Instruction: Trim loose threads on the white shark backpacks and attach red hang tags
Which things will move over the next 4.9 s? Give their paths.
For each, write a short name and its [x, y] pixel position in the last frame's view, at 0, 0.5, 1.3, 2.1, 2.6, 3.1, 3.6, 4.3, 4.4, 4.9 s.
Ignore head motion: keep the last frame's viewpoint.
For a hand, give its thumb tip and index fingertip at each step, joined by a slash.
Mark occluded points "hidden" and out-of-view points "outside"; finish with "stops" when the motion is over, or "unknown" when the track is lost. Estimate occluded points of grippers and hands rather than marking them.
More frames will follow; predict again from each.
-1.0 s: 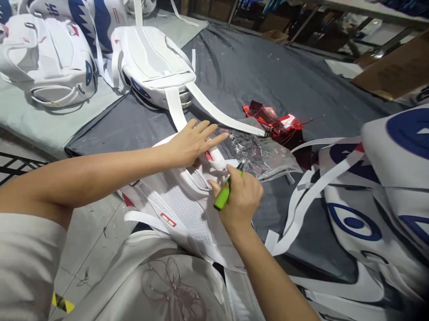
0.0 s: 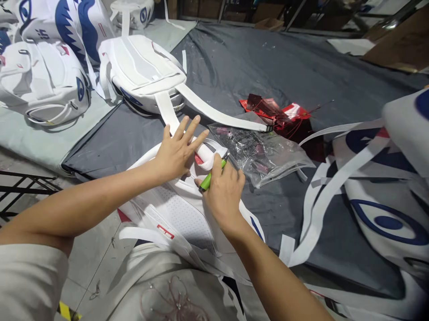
green thread trimmer pen: [211, 176] [209, 192] [200, 194] [198, 194] [198, 197] [195, 192] [200, 195] [188, 197] [186, 201] [193, 154]
white shark backpack: [188, 203] [189, 214] [182, 210] [178, 206] [177, 205] [176, 206] [180, 206] [191, 219] [192, 218] [188, 217]
left hand: [187, 168]/[208, 133] [183, 168]/[202, 131] [184, 162]/[202, 133] [185, 160]/[203, 133] [187, 160]/[202, 133] [188, 165]/[203, 135] [183, 165]/[204, 133] [167, 175]/[189, 128] [167, 175]/[189, 129] [165, 165]/[189, 129]
right hand: [206, 176]/[217, 156] [200, 193]/[195, 184] [200, 192]/[186, 188] [189, 190]/[190, 184] [190, 190]/[189, 186] [190, 191]/[188, 185] [192, 190]/[189, 186] [181, 195]/[176, 186] [179, 197]/[174, 188] [184, 173]/[185, 151]

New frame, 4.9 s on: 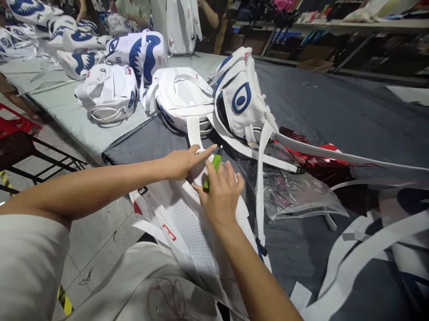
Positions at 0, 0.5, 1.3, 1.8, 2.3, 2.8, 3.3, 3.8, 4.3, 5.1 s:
green thread trimmer pen: [213, 168] [191, 154] [182, 186] [179, 183] [180, 185] [177, 183] [180, 184] [179, 182] [181, 185] [175, 182]
white shark backpack: [196, 223] [185, 211] [186, 207] [181, 206] stops
left hand: [185, 172]/[214, 146] [167, 168]/[182, 142] stops
right hand: [201, 183]/[207, 164] [181, 173]/[184, 150] [179, 185]/[177, 175] [175, 182]/[172, 174] [175, 182]/[172, 175] [175, 182]/[170, 174] [175, 183]/[171, 175] [174, 183]/[168, 173] [176, 185]/[171, 175] [171, 185]/[165, 177]

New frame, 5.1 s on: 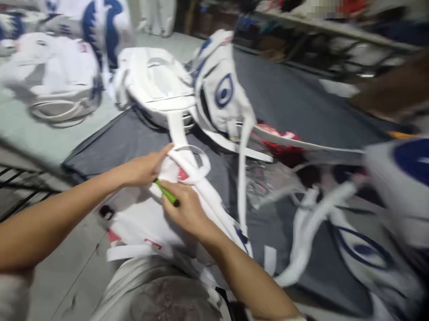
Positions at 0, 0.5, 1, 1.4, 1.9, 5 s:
green thread trimmer pen: [167, 193] [286, 206] [299, 218] [314, 232] [243, 276] hidden
white shark backpack: [176, 218] [170, 212] [176, 215] [185, 225] outside outside
red hang tag: hidden hidden hidden [301, 204] [201, 239] hidden
left hand: [156, 175]/[169, 145] [161, 171]/[168, 143] [172, 169]/[183, 143] [202, 190]/[201, 164] [206, 242]/[200, 232] [230, 99]/[230, 94]
right hand: [163, 198]/[154, 188] [288, 203]/[282, 197] [257, 200]/[261, 198] [317, 224]/[302, 205] [228, 253]/[221, 253] [342, 229]/[327, 205]

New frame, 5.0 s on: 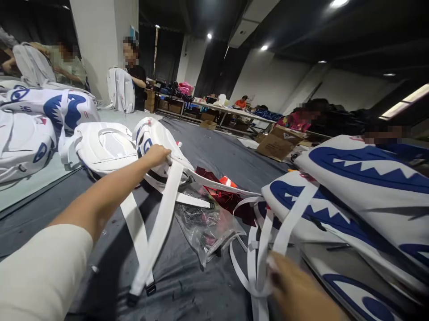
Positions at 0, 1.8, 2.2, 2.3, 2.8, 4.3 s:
green thread trimmer pen: hidden hidden outside outside outside [195, 247]
white shark backpack: [158, 147] [102, 277] [111, 291] [112, 297] [117, 311] [108, 318]
left hand: [165, 160]/[166, 156] outside/[6, 211] [36, 225]/[37, 216] [35, 227]/[37, 218] [71, 315]/[72, 303] [151, 269]/[145, 261]

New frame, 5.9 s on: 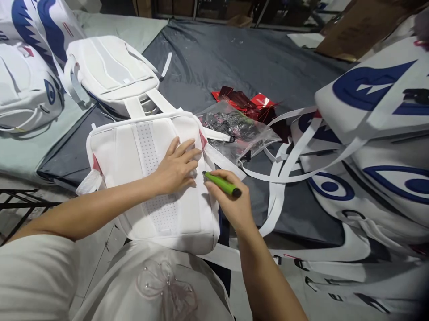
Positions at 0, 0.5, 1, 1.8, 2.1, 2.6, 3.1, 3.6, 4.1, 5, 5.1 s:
green thread trimmer pen: [223, 185] [226, 191] [223, 186] [223, 170] [223, 174] [224, 175] [222, 173] [222, 173] [223, 176] [189, 236] [205, 238]
white shark backpack: [154, 183] [147, 159] [144, 163] [146, 170] [145, 169] [145, 168] [145, 169] [145, 168] [150, 175] [160, 231] [161, 221]
left hand: [198, 181]/[191, 170] [199, 184]/[194, 177] [197, 184]/[190, 178] [197, 183]/[191, 178] [196, 182]/[190, 177] [196, 182]/[191, 178] [196, 182]/[191, 178] [196, 180]/[190, 176] [193, 174]/[189, 171] [166, 187]/[174, 174] [171, 187]/[188, 156]
right hand: [209, 181]/[214, 176] [209, 182]/[214, 176] [208, 173]/[207, 180] [205, 164]/[208, 174] [206, 166]/[208, 175] [205, 166]/[208, 175] [204, 166]/[207, 174] [204, 166]/[207, 174] [206, 170]/[209, 177] [176, 217]/[167, 209] [190, 216]/[189, 201]

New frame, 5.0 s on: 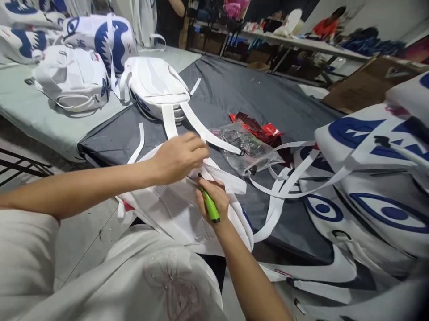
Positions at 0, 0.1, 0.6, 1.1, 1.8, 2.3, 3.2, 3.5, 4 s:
green thread trimmer pen: [210, 204] [222, 207] [242, 176] [235, 180] [201, 195] [208, 163] [217, 169] [207, 171] [205, 174]
white shark backpack: [184, 201] [183, 196] [187, 184] [188, 184] [187, 189] [187, 195] stops
left hand: [196, 168]/[203, 160] [196, 172]/[216, 150] [202, 165]/[231, 145] [205, 168]/[232, 148] [196, 167]/[227, 144] [194, 167]/[214, 141] [192, 166]/[206, 140] [191, 165]/[204, 139] [191, 161]/[203, 141]
right hand: [199, 192]/[198, 181] [210, 192]/[213, 179] [228, 169]/[224, 179] [219, 175]/[218, 181] [195, 186]/[193, 175] [199, 170]/[208, 154] [211, 169]/[215, 157] [203, 172]/[201, 169] [203, 176]/[194, 173]

